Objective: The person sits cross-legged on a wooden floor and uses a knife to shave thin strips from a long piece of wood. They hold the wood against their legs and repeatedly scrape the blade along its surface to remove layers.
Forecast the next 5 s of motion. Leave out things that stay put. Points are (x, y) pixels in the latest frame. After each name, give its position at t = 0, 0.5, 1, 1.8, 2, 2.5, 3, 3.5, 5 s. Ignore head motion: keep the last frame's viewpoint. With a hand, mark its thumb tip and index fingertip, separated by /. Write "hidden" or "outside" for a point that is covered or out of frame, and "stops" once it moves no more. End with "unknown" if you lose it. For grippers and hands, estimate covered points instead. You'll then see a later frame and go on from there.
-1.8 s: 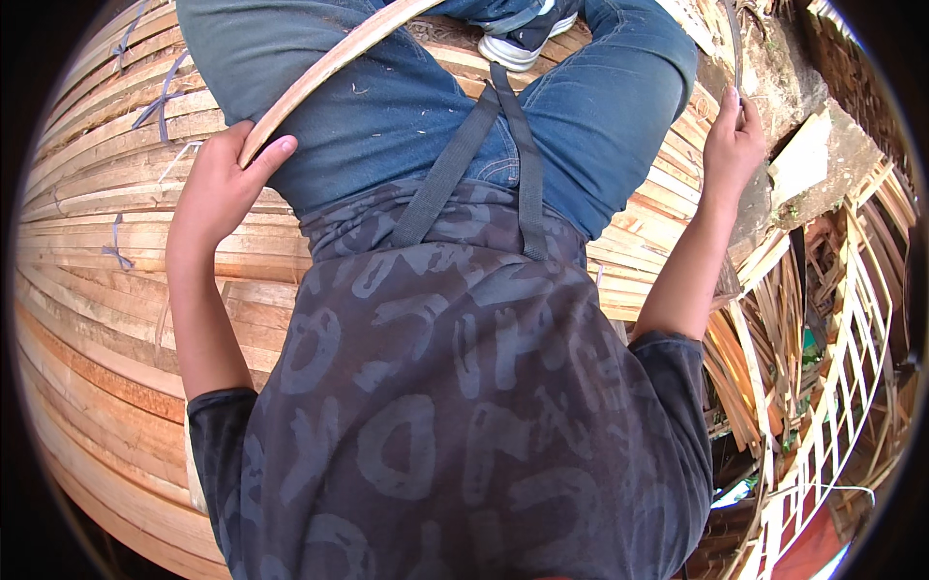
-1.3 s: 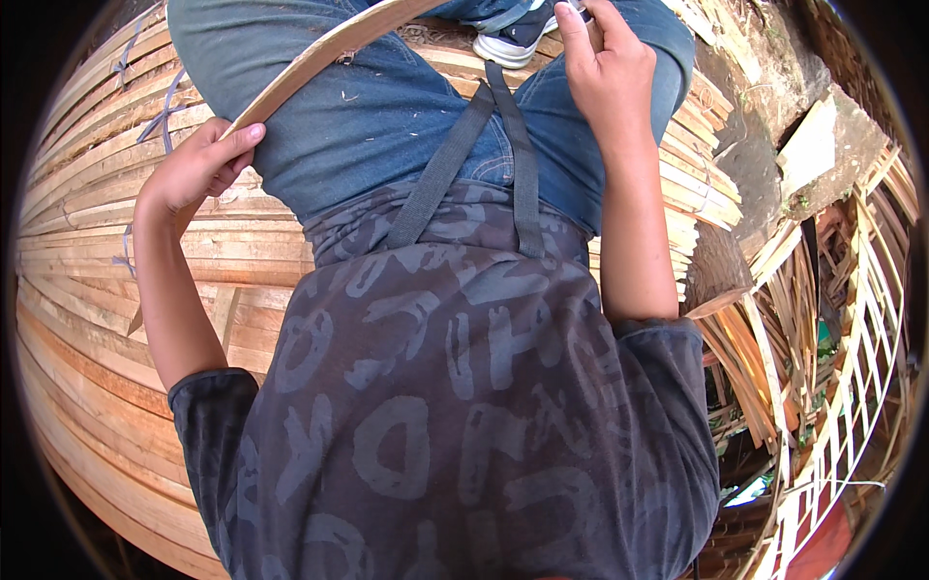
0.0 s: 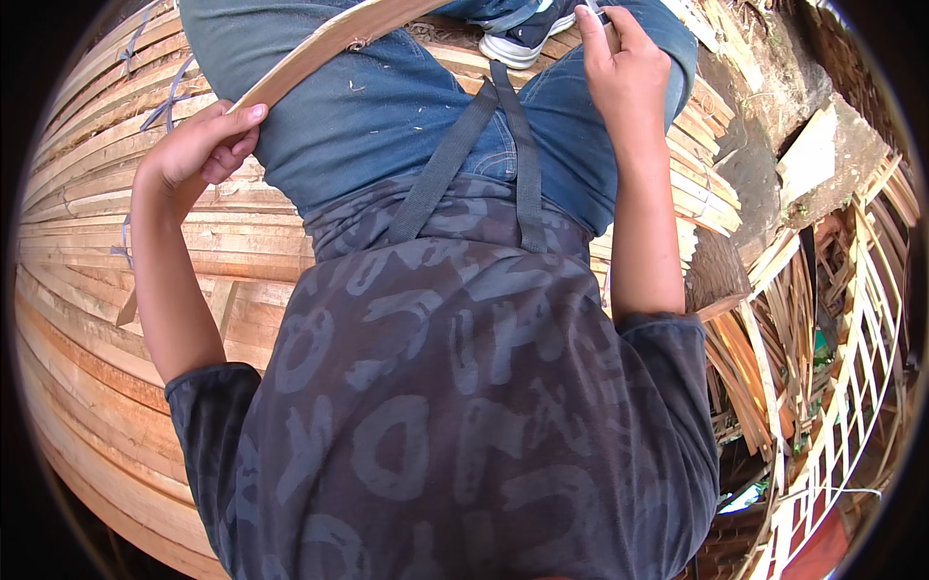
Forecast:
long wooden slat: (298, 65) (292, 67) (292, 67) (292, 67) (290, 69) (293, 65) (296, 65) (302, 52) (314, 47)
curved knife with wooden handle: (595, 7) (602, 9) (766, 100) (477, 0) outside outside (726, 58) (420, 2) hidden
left hand: (264, 102)/(226, 148) (265, 94)/(227, 147) (260, 96)/(225, 148) (294, 101)/(261, 141) (297, 98)/(268, 147) (301, 93)/(271, 149) (304, 91)/(270, 144) (312, 79)/(285, 141) (331, 60)/(306, 125)
right hand: (594, 13)/(602, 33) (588, 0)/(597, 14) (748, 117)/(739, 125) (468, 7)/(500, 17) outside/(509, 3) outside (702, 71)/(717, 81) (446, 23)/outside outside

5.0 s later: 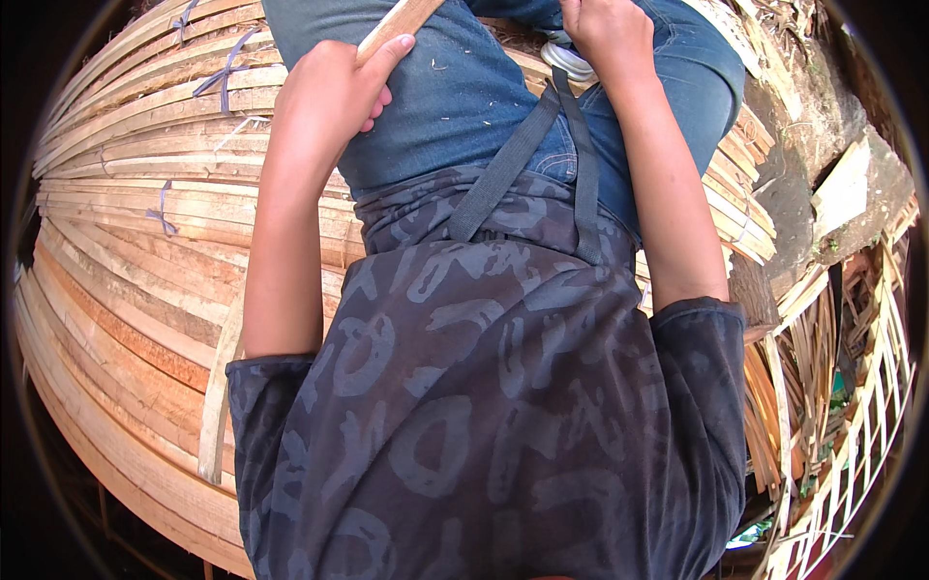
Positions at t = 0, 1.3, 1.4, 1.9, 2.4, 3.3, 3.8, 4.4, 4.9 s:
long wooden slat: (392, 29) (377, 52) (379, 50) (384, 48) (382, 46) (393, 45) (397, 42) (385, 52) (387, 51)
curved knife with wooden handle: hidden (635, 25) (591, 21) (605, 15) (685, 24) (671, 22) (614, 21) (560, 21) (509, 19)
left hand: (409, 44)/(376, 104) (345, 99)/(305, 124) (358, 94)/(311, 118) (377, 85)/(318, 114) (386, 83)/(322, 113) (342, 54)/(316, 102) (348, 52)/(317, 102) (371, 81)/(313, 115) (363, 85)/(332, 112)
right hand: outside (623, 50)/(639, 45) (593, 53)/(613, 45) (593, 40)/(625, 42) (674, 41)/(692, 49) (626, 51)/(641, 57) (605, 53)/(595, 53) (570, 55)/(568, 53) (527, 54)/(557, 50)

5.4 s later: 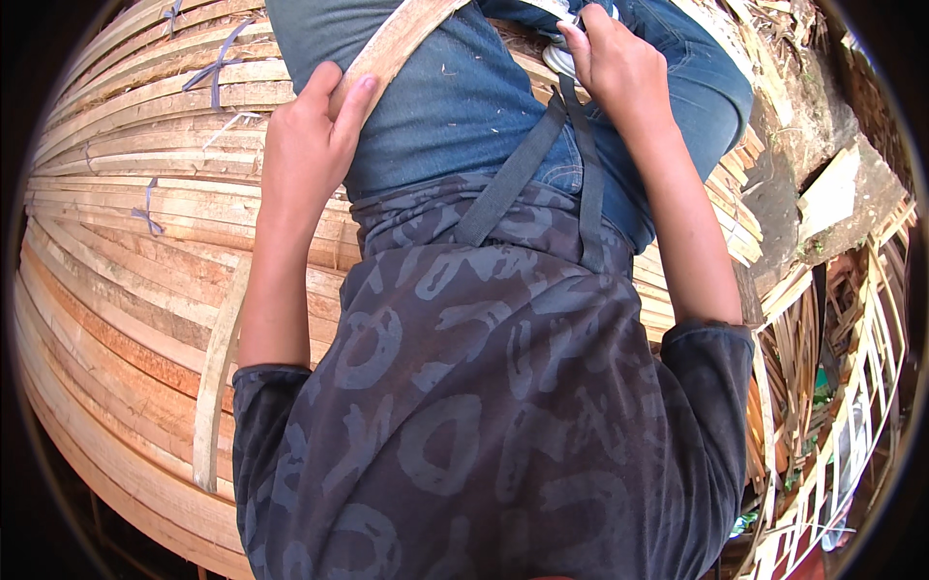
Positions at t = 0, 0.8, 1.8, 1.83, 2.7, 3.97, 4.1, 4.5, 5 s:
long wooden slat: (395, 42) (404, 37) (404, 32) (405, 31) (407, 25) (414, 34) (417, 32) (413, 51) (422, 49)
curved knife with wooden handle: (552, 9) (556, 10) (526, 7) (529, 7) (548, 3) (521, 37) (507, 34) (521, 27) (741, 4)
left hand: (373, 79)/(338, 103) (389, 67)/(345, 90) (395, 60)/(343, 91) (394, 62)/(342, 92) (386, 57)/(336, 95) (339, 131)/(334, 171) (353, 98)/(356, 147) (368, 87)/(365, 140) (371, 87)/(362, 143)
right hand: (574, 22)/(597, 27) (564, 26)/(593, 36) (546, 34)/(575, 38) (550, 28)/(578, 31) (558, 22)/(575, 24) (537, 73)/(551, 67) (532, 72)/(553, 74) (546, 58)/(578, 59) (732, 32)/(737, 52)

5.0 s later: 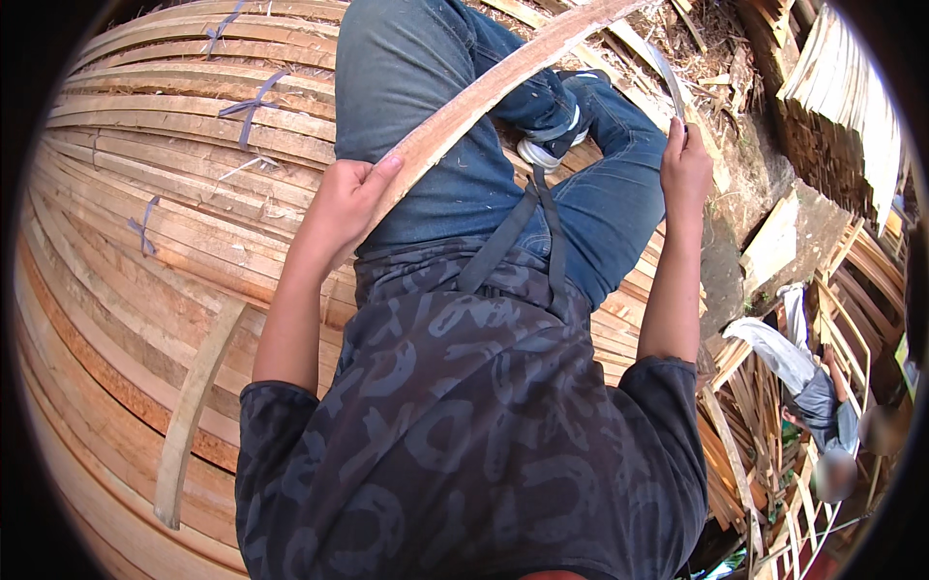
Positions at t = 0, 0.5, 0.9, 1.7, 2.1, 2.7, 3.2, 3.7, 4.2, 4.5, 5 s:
long wooden slat: (437, 133) (440, 107) (394, 123) (400, 133) (409, 132) (423, 134) (430, 123) stops
curved knife with wooden handle: (675, 93) (480, 139) (478, 115) (462, 99) (574, 56) (493, 88) (521, 66) (520, 84) (498, 95) (625, 76) (547, 96)
left hand: (395, 157)/(376, 205) (372, 144)/(350, 193) (333, 195)/(365, 201) (387, 184)/(387, 209) (398, 183)/(394, 208) (408, 178)/(401, 201) (419, 162)/(410, 192) stops
right hand: (666, 118)/(670, 134) (501, 163)/(523, 165) (495, 145)/(518, 152) (478, 125)/(510, 138) (573, 83)/(586, 109) (499, 110)/(535, 124) (522, 84)/(554, 102) (514, 121)/(533, 111) (510, 129)/(522, 117) (617, 87)/(622, 95) (552, 125)/(561, 136)

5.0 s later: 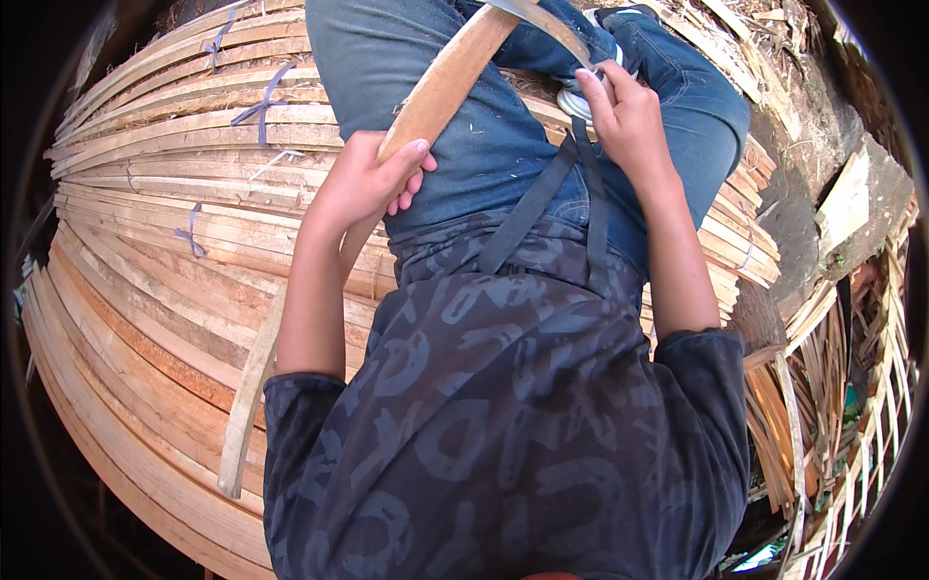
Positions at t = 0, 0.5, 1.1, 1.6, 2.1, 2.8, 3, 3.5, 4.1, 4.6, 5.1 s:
curved knife with wooden handle: (569, 39) (555, 18) (611, 29) (537, 20) (666, 25) (614, 5) (529, 12) (673, 45) (545, 53) (555, 42) (580, 41)
left hand: (427, 140)/(426, 170) (427, 140)/(424, 167) (435, 138)/(430, 169) (435, 136)/(429, 165) (438, 136)/(432, 168) (437, 131)/(431, 162) (432, 137)/(425, 169) (438, 138)/(431, 167) (417, 155)/(399, 171) (423, 146)/(401, 168) (424, 143)/(404, 164)
right hand: (580, 73)/(596, 84) (567, 42)/(591, 47) (613, 55)/(629, 75) (554, 45)/(582, 50) (667, 47)/(679, 66) (613, 18)/(634, 32) (561, 34)/(589, 37) (669, 67)/(670, 88) (551, 86)/(585, 95) (565, 75)/(599, 86) (582, 74)/(615, 89)

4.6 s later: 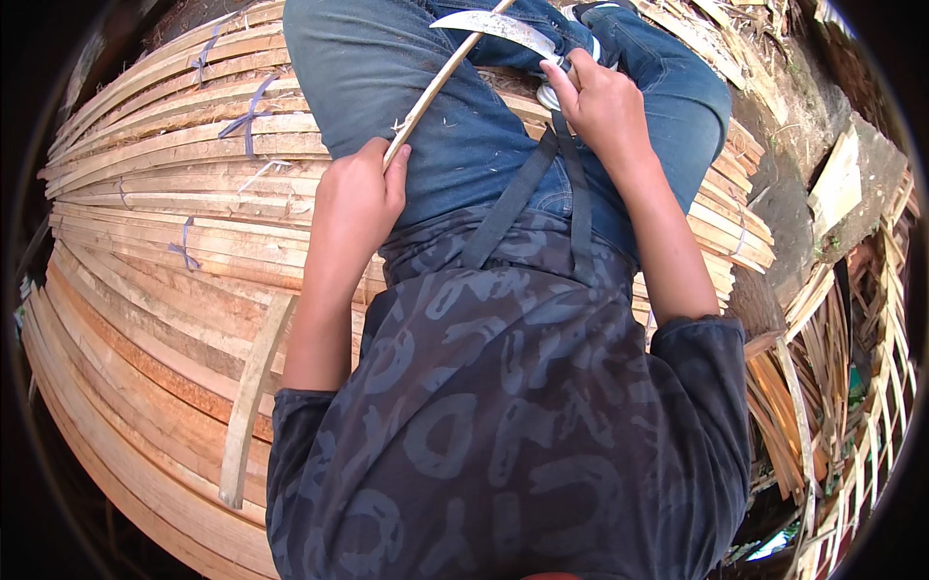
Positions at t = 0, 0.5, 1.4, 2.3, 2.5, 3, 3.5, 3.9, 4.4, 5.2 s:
curved knife with wooden handle: (528, 38) (554, 35) (524, 41) (607, 17) (522, 45) (506, 60) (539, 26) (508, 47) (577, 19) (540, 28)
left hand: (403, 147)/(384, 170) (405, 144)/(387, 167) (407, 143)/(387, 168) (407, 139)/(391, 160) (407, 139)/(390, 160) (405, 136)/(401, 161) (407, 134)/(401, 159) (407, 131)/(405, 159) stops
right hand: (539, 68)/(575, 78) (557, 67)/(592, 80) (552, 62)/(587, 77) (587, 24)/(618, 35) (539, 70)/(578, 76) (519, 92)/(551, 100) (546, 55)/(578, 69) (519, 72)/(552, 85) (564, 25)/(583, 41) (530, 32)/(564, 42)

